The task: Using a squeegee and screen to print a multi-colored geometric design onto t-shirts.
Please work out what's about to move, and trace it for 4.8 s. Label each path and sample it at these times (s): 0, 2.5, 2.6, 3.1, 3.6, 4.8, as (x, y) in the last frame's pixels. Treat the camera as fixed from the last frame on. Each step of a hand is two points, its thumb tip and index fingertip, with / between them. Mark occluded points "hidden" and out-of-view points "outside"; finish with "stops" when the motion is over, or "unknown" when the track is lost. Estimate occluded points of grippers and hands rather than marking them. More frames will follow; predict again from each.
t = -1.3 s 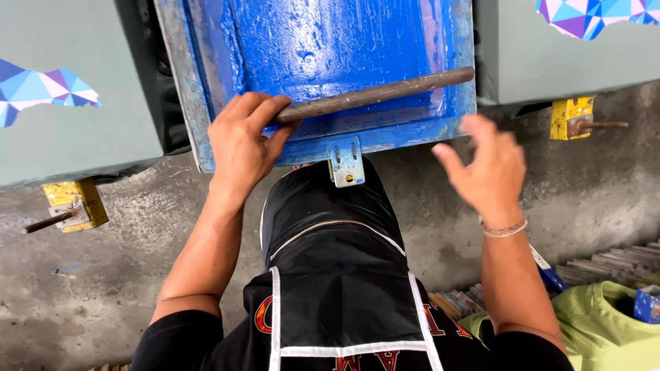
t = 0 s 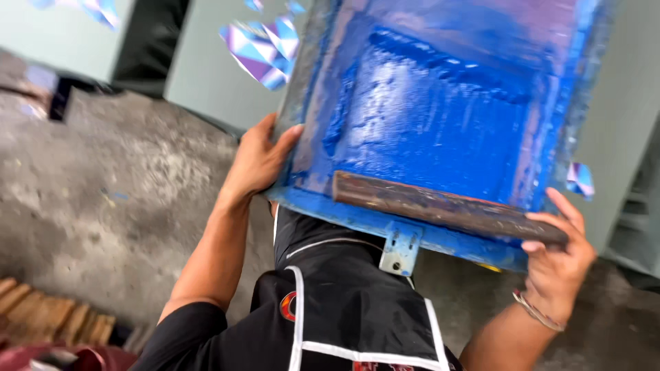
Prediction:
screen printing frame with blue ink: (438, 103) (372, 3) (372, 3) (372, 3) (355, 19) (324, 27)
wooden squeegee: (449, 210) outside (382, 10) (329, 96) (311, 133) (364, 170)
right hand: (530, 239)/(537, 210) outside (427, 30)/(461, 22) (382, 122)/(405, 115) (311, 130)/(299, 111) (408, 199)/(422, 177)

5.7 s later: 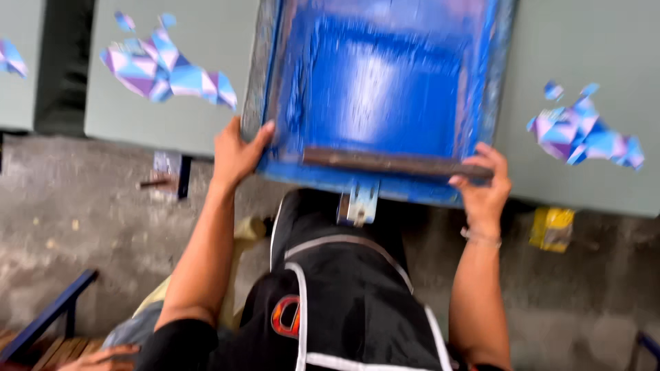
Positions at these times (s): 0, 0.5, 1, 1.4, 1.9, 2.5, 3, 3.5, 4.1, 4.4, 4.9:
screen printing frame with blue ink: (379, 67) (388, 84) (393, 42) (393, 42) (393, 42) (386, 43) (392, 42) (384, 57) (374, 52) (381, 56) (381, 104)
wooden squeegee: (397, 165) (406, 154) outside (413, 4) (391, 136) (402, 164) (411, 163) (398, 177) (402, 189) (406, 174) (404, 172)
left hand: (271, 124)/(254, 129) (285, 124)/(266, 104) outside (339, 32)/(329, 22) (320, 130)/(321, 118) (374, 226)/(349, 243) (374, 222)/(346, 236) (263, 113)/(249, 114) (235, 126)/(226, 122) (249, 118)/(239, 120) (264, 118)/(236, 103)
right hand: (452, 175)/(482, 152) (457, 162)/(479, 153) (460, 21)/outside (457, 41)/(502, 21) (442, 145)/(466, 148) (395, 163)/(376, 142) (410, 156)/(388, 138) (462, 197)/(482, 177) (468, 214)/(489, 192) (466, 197)/(488, 181) (464, 193)/(481, 176)

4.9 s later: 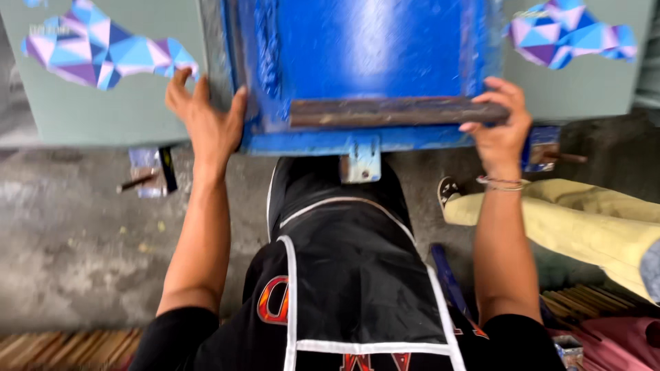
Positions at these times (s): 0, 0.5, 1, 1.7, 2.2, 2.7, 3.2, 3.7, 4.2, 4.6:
screen printing frame with blue ink: (361, 41) outside outside outside outside outside outside outside outside outside
wooden squeegee: (398, 111) (398, 93) outside (369, 91) (365, 76) (367, 75) outside (367, 3) (369, 79) (359, 76)
left hand: (244, 88)/(211, 78) (321, 104)/(309, 77) outside (288, 93)/(285, 79) (359, 175)/(340, 189) (295, 81)/(279, 57) (289, 13)/(268, 0) (289, 8)/outside (303, 85)/(286, 67) (350, 176)/(333, 193)
right hand: (461, 120)/(478, 99) (440, 105)/(478, 79) outside (430, 82)/(453, 76) (354, 86)/(335, 72) (420, 76)/(447, 55) (425, 14)/outside (422, 3)/outside (423, 79)/(452, 73) (349, 93)/(326, 77)

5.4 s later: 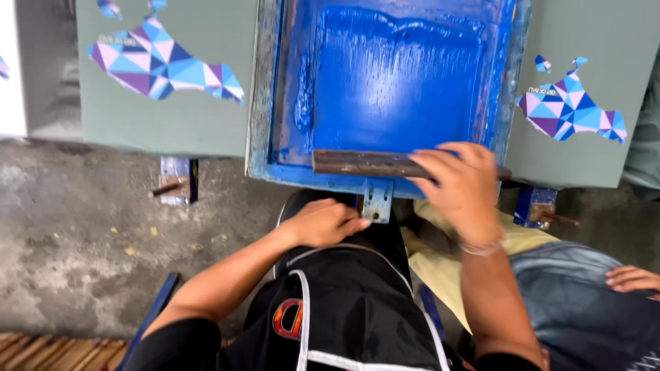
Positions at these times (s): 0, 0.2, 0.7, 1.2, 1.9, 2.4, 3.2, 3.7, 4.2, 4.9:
screen printing frame with blue ink: (390, 67) (390, 63) (380, 77) (384, 70) (387, 65) (386, 46) (386, 46) (386, 46) (376, 46) (373, 45)
wooden squeegee: (410, 166) (409, 179) (403, 203) (403, 193) (415, 131) outside (398, 113) (398, 118) (406, 19) (394, 159)
left hand: (366, 225)/(345, 237) (277, 156)/(263, 150) (237, 157)/(240, 159) (256, 146)/(245, 160) (310, 107)/(291, 84) outside (331, 102)/(327, 97) (376, 191)/(355, 195) (379, 200)/(358, 225) (247, 109)/(231, 107)
right hand: (419, 176)/(416, 161) (465, 195)/(484, 175) (464, 224)/(483, 202) (469, 204)/(492, 188) (466, 137)/(497, 122) unknown

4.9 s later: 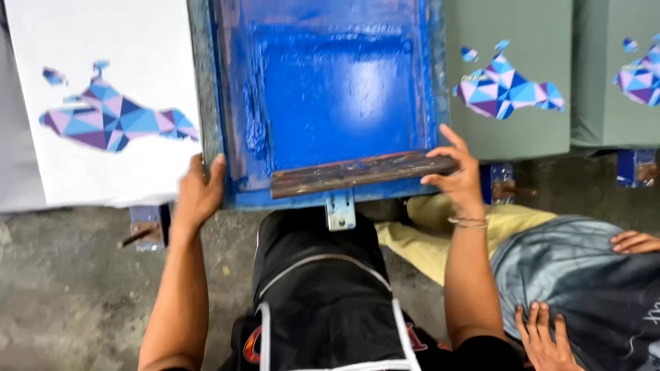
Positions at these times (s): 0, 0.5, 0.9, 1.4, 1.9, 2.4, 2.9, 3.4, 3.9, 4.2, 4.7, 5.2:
screen printing frame with blue ink: (325, 72) (317, 48) (316, 44) (325, 61) (325, 58) (325, 58) (325, 58) (325, 58) (335, 55) (337, 56) (330, 48) (297, 58)
wooden squeegee: (363, 175) (375, 161) (368, 144) (366, 145) (349, 144) (327, 5) (337, 9) (358, 141) (381, 150) (360, 51) (371, 159) (363, 163)
left hand: (214, 156)/(200, 156) (204, 158)/(203, 166) (217, 135)/(216, 147) (232, 142)/(204, 136) (267, 158)/(244, 134) (270, 31)/(246, 14) unknown
right hand: (420, 172)/(432, 149) (434, 162)/(447, 136) (418, 144)/(430, 125) (419, 144)/(435, 124) (397, 144)/(427, 120) (369, 34)/(400, 5) (374, 32)/(412, 4) (403, 140)/(426, 136) (374, 153)/(353, 145) (353, 62)/(332, 54) (427, 158)/(436, 137) (423, 167)/(434, 143)

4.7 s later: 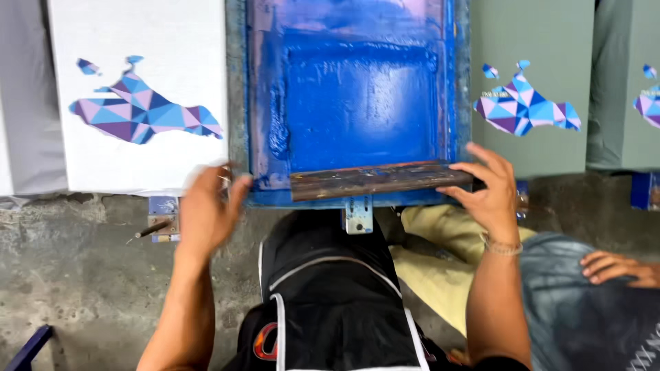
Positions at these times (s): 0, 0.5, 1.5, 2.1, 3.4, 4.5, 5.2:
screen printing frame with blue ink: (351, 72) (319, 82) (244, 71) (235, 68) (268, 104) (288, 85) (273, 65)
wooden squeegee: (382, 181) (374, 186) (278, 149) (258, 160) (278, 51) (302, 180) (305, 169)
left hand: (258, 180)/(252, 176) (208, 165)/(211, 169) (247, 204)/(248, 197) (251, 211)/(252, 207) (210, 79)/(194, 71) (305, 241)/(288, 264) (223, 217)/(220, 220)
right hand: (438, 185)/(448, 165) (433, 196)/(446, 172) (331, 150)/(352, 132) (316, 163)/(337, 144) (332, 68)/(360, 43) (295, 176)/(270, 170) (354, 177)/(357, 156)

